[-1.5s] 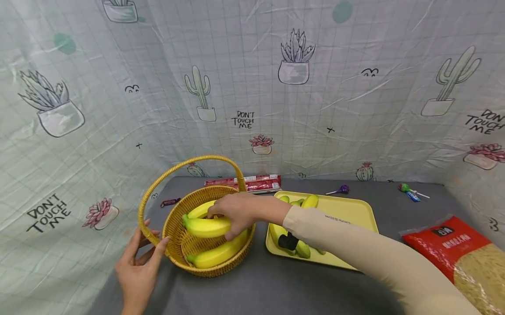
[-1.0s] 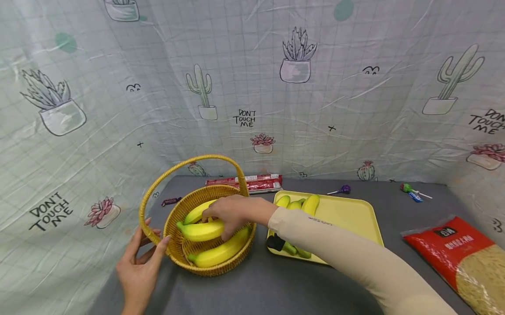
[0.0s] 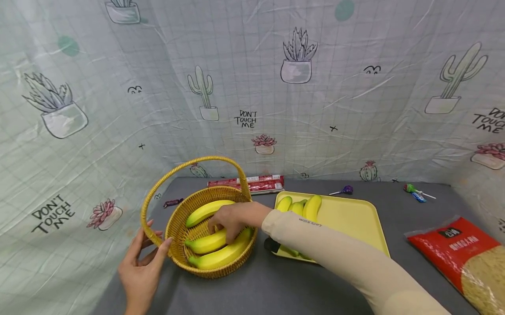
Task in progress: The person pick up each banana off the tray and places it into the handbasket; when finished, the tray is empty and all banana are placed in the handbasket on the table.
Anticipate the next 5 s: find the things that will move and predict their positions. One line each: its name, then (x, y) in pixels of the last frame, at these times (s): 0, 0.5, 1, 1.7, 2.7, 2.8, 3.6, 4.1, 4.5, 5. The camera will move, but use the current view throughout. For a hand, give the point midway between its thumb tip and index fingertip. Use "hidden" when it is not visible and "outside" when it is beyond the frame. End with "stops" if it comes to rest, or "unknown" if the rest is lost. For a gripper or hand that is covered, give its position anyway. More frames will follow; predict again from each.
yellow banana: (311, 211) (311, 211) (311, 211) (311, 211) (311, 211) (312, 227) (316, 215) stops
right hand: (218, 239) (218, 232) (250, 212) (302, 198) (316, 211) (314, 215) (318, 225) (320, 226) stops

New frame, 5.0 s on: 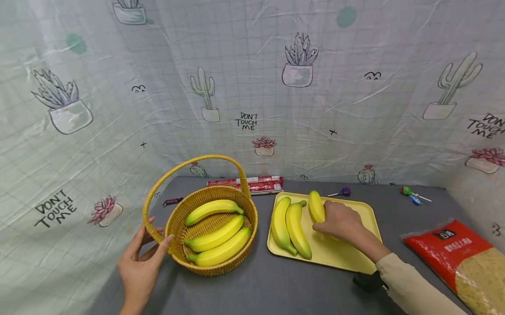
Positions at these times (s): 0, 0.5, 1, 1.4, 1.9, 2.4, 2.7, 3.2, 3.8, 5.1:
yellow banana: (317, 212) (314, 202) (300, 196) (289, 195) (273, 194) (255, 202) (243, 207) (222, 214) (210, 231) (214, 244)
right hand: (320, 224) (317, 214) (303, 208) (295, 206) (282, 206) (263, 212) (252, 217) (231, 222) (219, 233) (220, 234)

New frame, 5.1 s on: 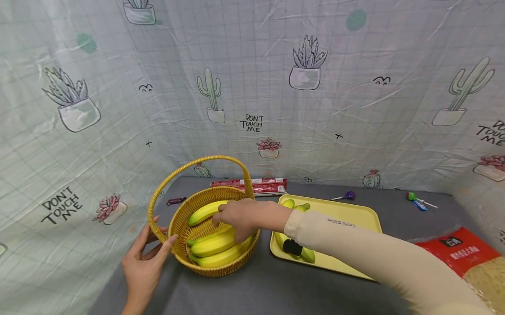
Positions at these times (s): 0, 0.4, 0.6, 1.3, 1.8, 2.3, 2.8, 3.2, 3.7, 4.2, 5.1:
yellow banana: (307, 255) (307, 255) (307, 255) (307, 255) (307, 255) (307, 255) (304, 234) (308, 234) (310, 231) (310, 230) (299, 220)
right hand: (223, 234) (234, 224) (239, 221) (265, 207) (283, 209) (298, 219) (299, 222) (306, 222) (312, 223) (317, 224) (300, 216)

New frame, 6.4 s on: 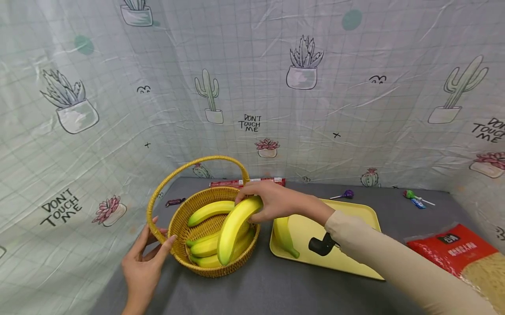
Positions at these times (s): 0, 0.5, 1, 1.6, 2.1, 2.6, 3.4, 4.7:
yellow banana: (234, 224) (214, 227) (207, 221) (204, 217) (204, 219) (206, 219) (210, 217) (210, 217)
right hand: (241, 214) (223, 215) (219, 210) (215, 211) (214, 212) (215, 210) (232, 209) (284, 214)

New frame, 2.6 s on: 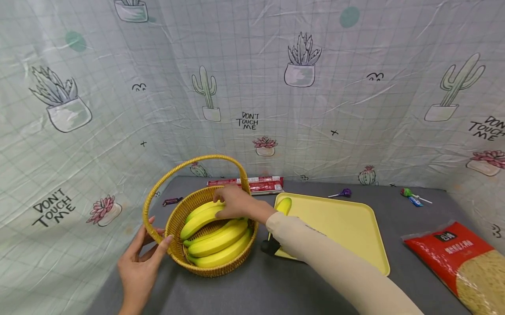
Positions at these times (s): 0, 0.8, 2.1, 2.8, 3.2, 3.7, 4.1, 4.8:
yellow banana: (283, 207) (283, 207) (283, 207) (281, 218) (288, 213) (292, 214) (296, 211) (291, 203)
right hand: (212, 210) (230, 208) (282, 213) (281, 222) (290, 220) (297, 221) (300, 217) (294, 208)

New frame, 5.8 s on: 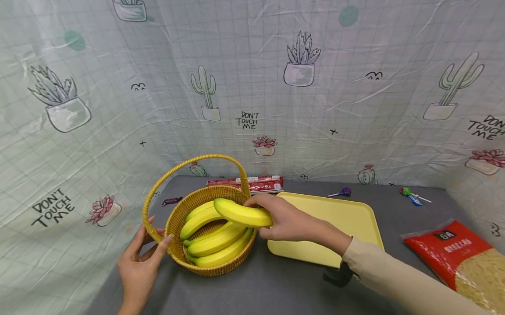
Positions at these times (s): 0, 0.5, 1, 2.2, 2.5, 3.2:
yellow banana: (243, 214) (219, 216) (212, 212) (207, 229) stops
right hand: (251, 221) (228, 218) (221, 211) (215, 224) (217, 223) (231, 217)

